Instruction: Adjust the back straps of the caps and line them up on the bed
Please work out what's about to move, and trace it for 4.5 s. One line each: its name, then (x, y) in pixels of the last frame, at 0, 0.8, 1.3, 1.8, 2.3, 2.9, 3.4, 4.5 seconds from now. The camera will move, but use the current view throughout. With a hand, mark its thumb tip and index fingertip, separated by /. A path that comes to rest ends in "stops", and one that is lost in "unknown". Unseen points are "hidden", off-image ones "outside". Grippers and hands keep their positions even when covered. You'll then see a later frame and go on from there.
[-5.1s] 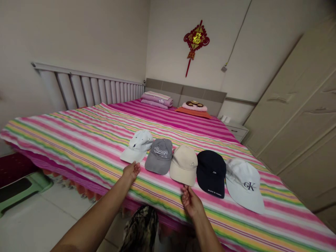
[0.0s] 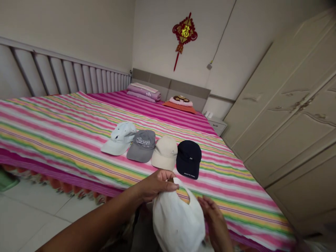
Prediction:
white CK cap: (178, 217) (168, 234) (168, 238) (167, 237) (164, 246) (160, 242) (147, 229) (123, 193)
left hand: (177, 188)/(175, 187) (163, 216)/(181, 206) (163, 217)/(184, 205) (172, 206)/(181, 207) (171, 201)/(170, 206) (158, 188)/(160, 194) (150, 167)/(151, 172) (110, 184)/(113, 179)
right hand: (204, 199)/(203, 195) (180, 199)/(177, 198) (180, 199)/(174, 191) (179, 202)/(173, 194) (174, 200)/(176, 209) (196, 190)/(198, 197) (173, 198)/(171, 197) (165, 176)/(159, 174)

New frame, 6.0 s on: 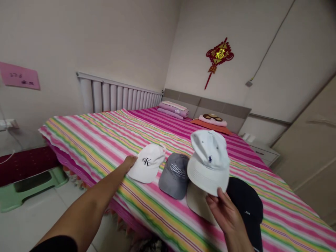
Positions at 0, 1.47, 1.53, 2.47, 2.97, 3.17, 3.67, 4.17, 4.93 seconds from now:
pale blue polo cap: (209, 161) (183, 171) stops
navy cap: (247, 206) (247, 206) (247, 206) (293, 229) outside outside hidden hidden outside
right hand: (217, 188)/(219, 186) (188, 182)/(190, 187) (188, 187)/(190, 190) outside unknown

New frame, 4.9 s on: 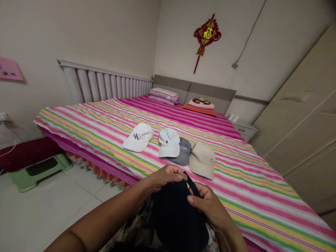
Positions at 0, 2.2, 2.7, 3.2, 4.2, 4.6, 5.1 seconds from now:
navy cap: (178, 213) (141, 135) stops
beige cap: (202, 160) (202, 160) (211, 161) (191, 201) (184, 217) (184, 219) (183, 214)
right hand: (188, 197)/(186, 194) (211, 174)/(212, 177) (215, 182)/(215, 179) unknown

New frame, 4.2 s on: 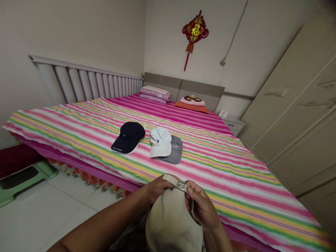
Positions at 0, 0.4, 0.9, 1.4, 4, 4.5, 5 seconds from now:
pale blue polo cap: (160, 142) (160, 142) (160, 142) (160, 142) (160, 142) (160, 141) (179, 158)
beige cap: (172, 220) (173, 222) (173, 216) (164, 206) (129, 135) stops
left hand: (176, 189)/(178, 189) (180, 190)/(181, 193) (168, 171)/(167, 174) unknown
right hand: (187, 186)/(189, 197) (188, 187)/(189, 197) (208, 179)/(204, 183) (187, 196)/(180, 189) (180, 196)/(179, 193) (175, 185)/(174, 183) (202, 177)/(190, 172)

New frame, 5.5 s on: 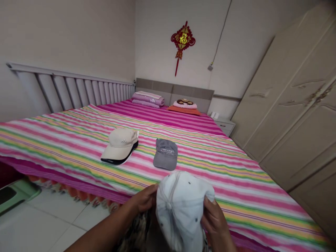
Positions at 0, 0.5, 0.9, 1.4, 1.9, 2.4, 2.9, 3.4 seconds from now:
pale blue polo cap: (183, 209) (179, 235) (176, 246) (176, 250) outside outside (175, 251) (175, 246)
left hand: (160, 186)/(165, 189) (168, 200)/(172, 196) (177, 209)/(181, 206) (181, 210)/(184, 210) (181, 211)/(184, 209) (182, 208)/(185, 208) (178, 207)/(178, 206) (168, 198)/(169, 201)
right hand: (204, 196)/(198, 182) (217, 219)/(196, 208) (192, 211)/(193, 217) (192, 207)/(194, 218) (192, 208)/(192, 217) (191, 206)/(193, 216) (190, 203)/(193, 214) (201, 191)/(204, 201)

